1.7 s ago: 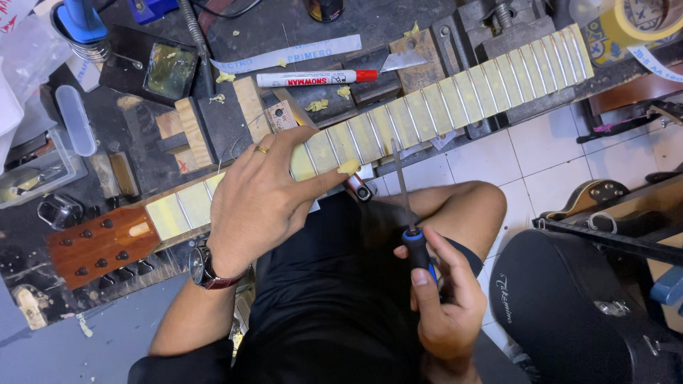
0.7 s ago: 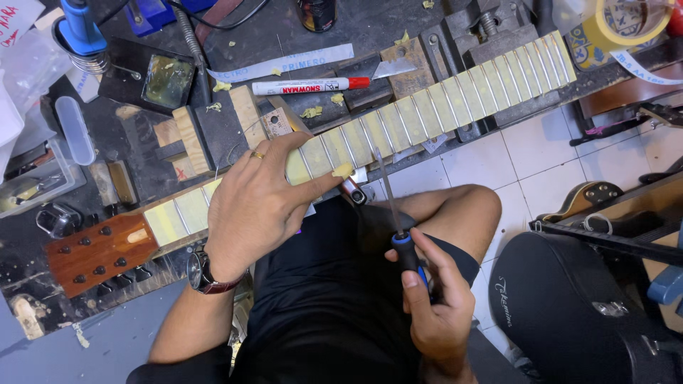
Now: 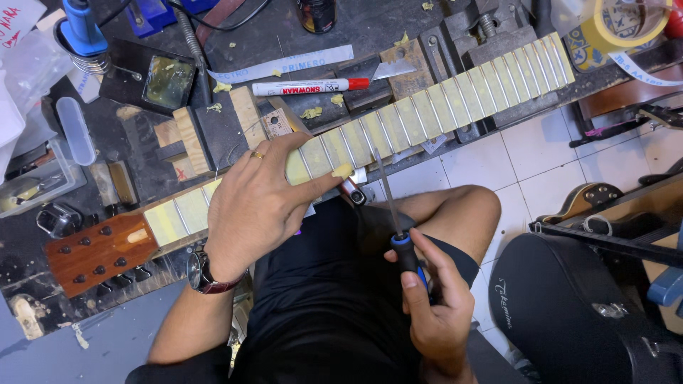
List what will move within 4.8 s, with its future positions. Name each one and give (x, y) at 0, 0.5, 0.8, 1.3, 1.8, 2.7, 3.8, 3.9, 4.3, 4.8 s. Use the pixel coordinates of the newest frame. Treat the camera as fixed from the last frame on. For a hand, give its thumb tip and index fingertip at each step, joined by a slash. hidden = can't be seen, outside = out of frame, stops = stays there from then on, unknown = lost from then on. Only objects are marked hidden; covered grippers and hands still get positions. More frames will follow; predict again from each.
left hand: (317, 182)/(340, 175) (315, 180)/(340, 175) (316, 183)/(339, 176) (308, 180)/(340, 175) (306, 183)/(340, 174) (303, 184)/(340, 172) (302, 187)/(341, 172) (307, 183)/(340, 173) (303, 186)/(340, 171) (302, 187)/(341, 172)

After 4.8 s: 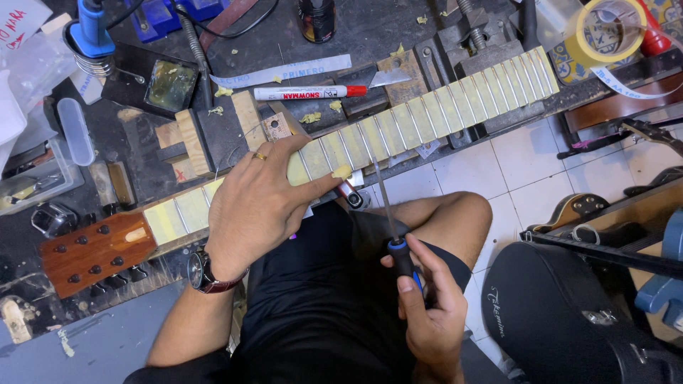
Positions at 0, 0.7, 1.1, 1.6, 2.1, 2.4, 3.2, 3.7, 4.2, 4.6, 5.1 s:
left hand: (301, 188)/(339, 175) (303, 186)/(342, 174) (303, 187)/(341, 173) (307, 186)/(342, 174) (306, 187)/(339, 174) (304, 186)/(339, 174) (304, 188)/(341, 172) (306, 184)/(341, 172) (303, 187)/(340, 172) (320, 184)/(339, 174) (316, 188)/(340, 174)

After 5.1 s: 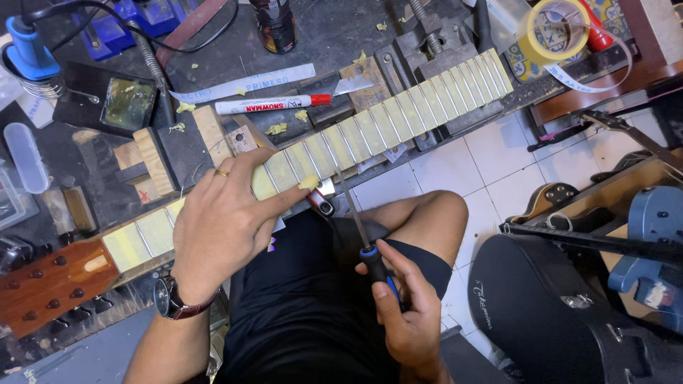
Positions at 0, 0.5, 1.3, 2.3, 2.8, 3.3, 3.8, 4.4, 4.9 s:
metal file with black and blue handle: (366, 244) (366, 245) (366, 245) (351, 249) (352, 249) (369, 245) (373, 245) (368, 242) (355, 241)
right hand: (379, 282)/(380, 243) (380, 283)/(381, 243) (379, 283)/(380, 243) (363, 283)/(364, 246) (365, 283)/(364, 246) (375, 284)/(402, 279) (380, 284)/(409, 288) (376, 282)/(404, 283) (364, 281)/(393, 284)

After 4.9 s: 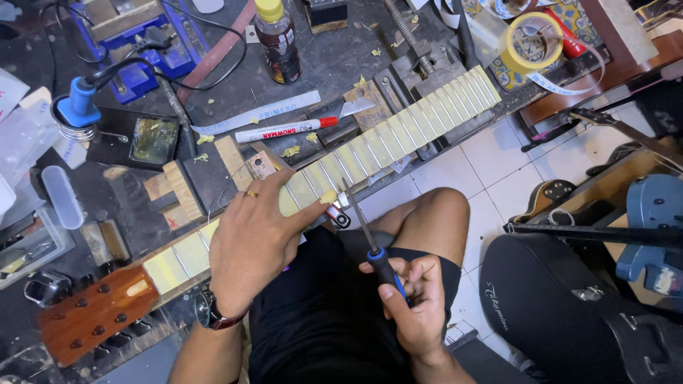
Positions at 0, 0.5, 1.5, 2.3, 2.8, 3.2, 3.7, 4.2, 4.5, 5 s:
metal file with black and blue handle: (374, 247) (368, 247) (379, 247) (378, 255) (405, 221) (384, 207) (374, 219) (372, 219) stops
right hand: (385, 284)/(413, 284) (379, 286)/(406, 288) (386, 284)/(400, 263) (387, 295)/(399, 275) (428, 254)/(440, 231) (409, 242)/(408, 203) (400, 244)/(393, 214) (399, 246)/(392, 216) stops

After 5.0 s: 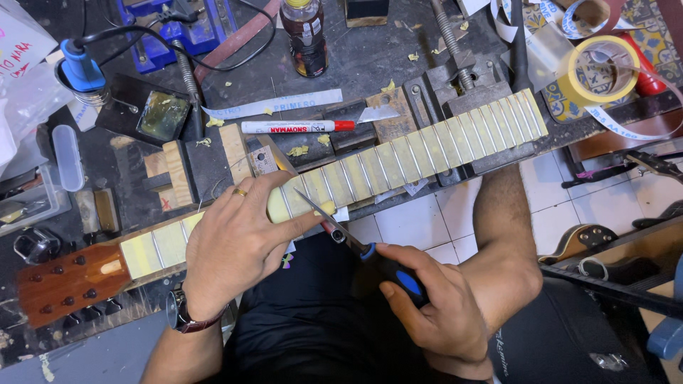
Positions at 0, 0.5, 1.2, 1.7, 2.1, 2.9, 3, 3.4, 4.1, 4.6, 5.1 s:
metal file with black and blue handle: (363, 247) (363, 248) (364, 249) (365, 249) (364, 250) (359, 255) (358, 252) (355, 251) (359, 254) (377, 249) (388, 274)
left hand: (280, 215)/(319, 214) (283, 215)/(320, 212) (283, 212)/(320, 212) (284, 215)/(318, 212) (282, 214)/(319, 212) (290, 217)/(316, 216) (284, 217)/(319, 213) (290, 224)/(311, 219) (291, 215)/(317, 214) (280, 229)/(319, 211) (281, 242)/(322, 208)
right hand: (387, 283)/(383, 247) (386, 283)/(382, 246) (387, 284)/(383, 247) (388, 284)/(384, 247) (387, 285)/(383, 248) (382, 289)/(378, 251) (381, 290)/(378, 252) (379, 288)/(376, 251) (382, 290)/(382, 253) (388, 296)/(396, 258) (386, 317)/(406, 284)

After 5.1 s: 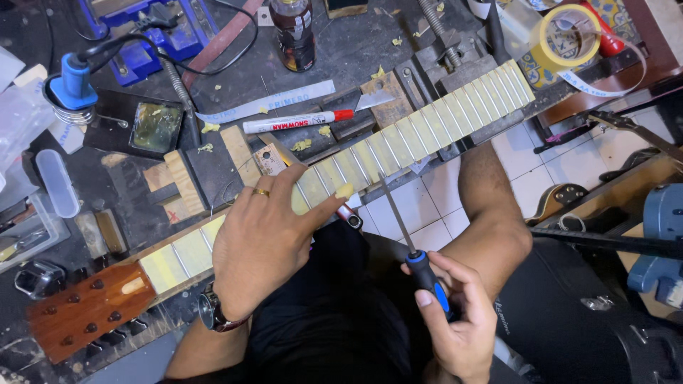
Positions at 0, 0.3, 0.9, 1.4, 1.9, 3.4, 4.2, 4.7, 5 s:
metal file with black and blue handle: (413, 251) (409, 256) (386, 262) (375, 243) (383, 254) (386, 260) (375, 241) (356, 204) (366, 226)
left hand: (302, 237)/(341, 198) (307, 221)/(332, 199) (291, 216)/(346, 195) (316, 206)/(343, 194) (298, 212)/(336, 201) (299, 211)/(343, 200) (326, 205)/(349, 188) (310, 207)/(335, 193) (306, 214)/(337, 193)
right hand: (418, 290)/(430, 257) (422, 299)/(433, 266) (395, 296)/(394, 270) (388, 275)/(392, 248) (392, 291)/(395, 261) (392, 282)/(390, 267) (386, 270)/(385, 253) (376, 251)/(359, 219) (381, 267)/(368, 236)

